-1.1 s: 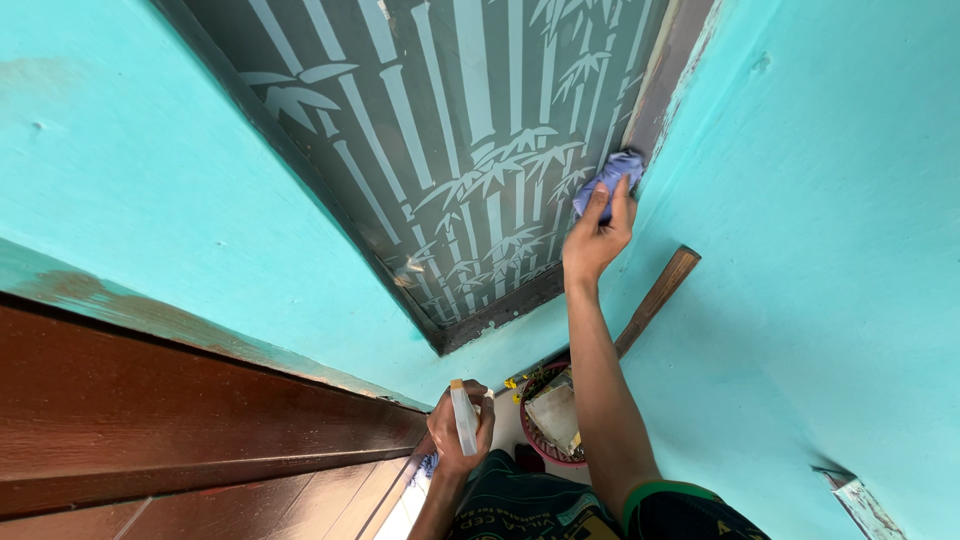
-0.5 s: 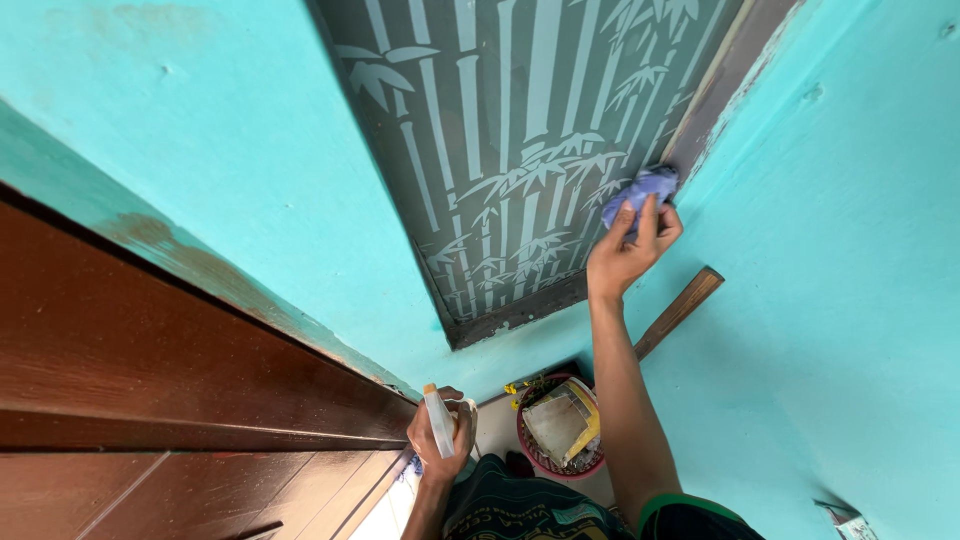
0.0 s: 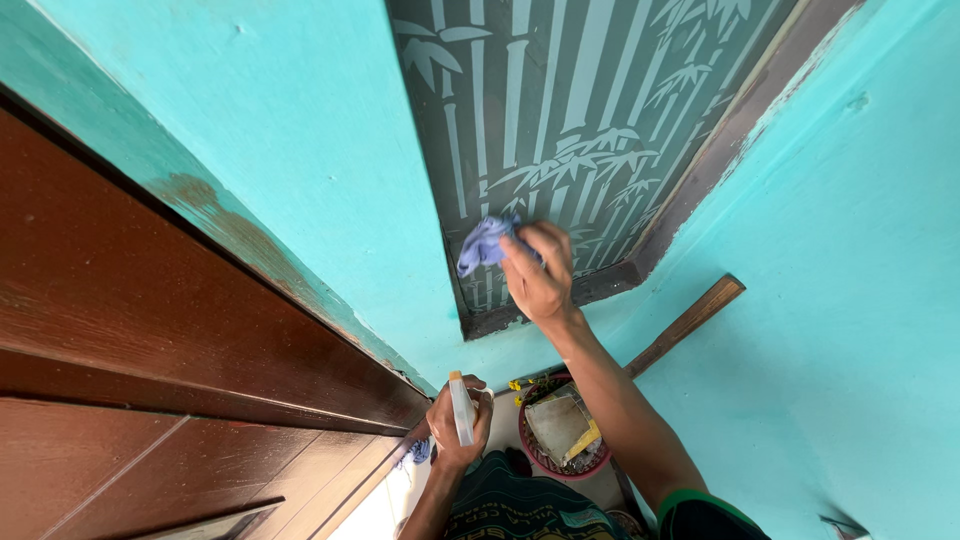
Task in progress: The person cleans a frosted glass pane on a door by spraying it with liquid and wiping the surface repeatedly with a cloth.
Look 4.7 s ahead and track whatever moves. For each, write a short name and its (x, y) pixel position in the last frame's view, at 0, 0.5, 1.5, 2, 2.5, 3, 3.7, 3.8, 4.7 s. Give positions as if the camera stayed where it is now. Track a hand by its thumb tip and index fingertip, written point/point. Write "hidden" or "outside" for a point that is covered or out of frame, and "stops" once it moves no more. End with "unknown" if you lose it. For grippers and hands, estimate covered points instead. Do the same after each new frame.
purple cloth: (489, 245) (491, 300) (575, 266) (671, 172) (694, 165) (643, 245) (630, 242) (544, 270) (658, 214)
clear spray bottle with orange nozzle: (462, 408) (456, 410) (482, 405) (473, 402) (474, 395) (466, 389) (473, 393) (478, 392) (462, 393)
left hand: (486, 394)/(480, 383) (478, 393)/(470, 382) (507, 393)/(502, 383) (499, 389)/(493, 379) (498, 383)/(492, 373) (489, 378)/(484, 367) (496, 384)/(491, 371) (500, 382)/(495, 371) (483, 382)/(477, 370)
right hand: (501, 248)/(501, 236) (502, 302)/(492, 300) (578, 275)/(578, 263) (670, 190)/(686, 170) (678, 187)/(708, 170) (636, 251)/(656, 242) (618, 246)/(644, 232) (542, 280)/(554, 262) (646, 219)/(674, 205)

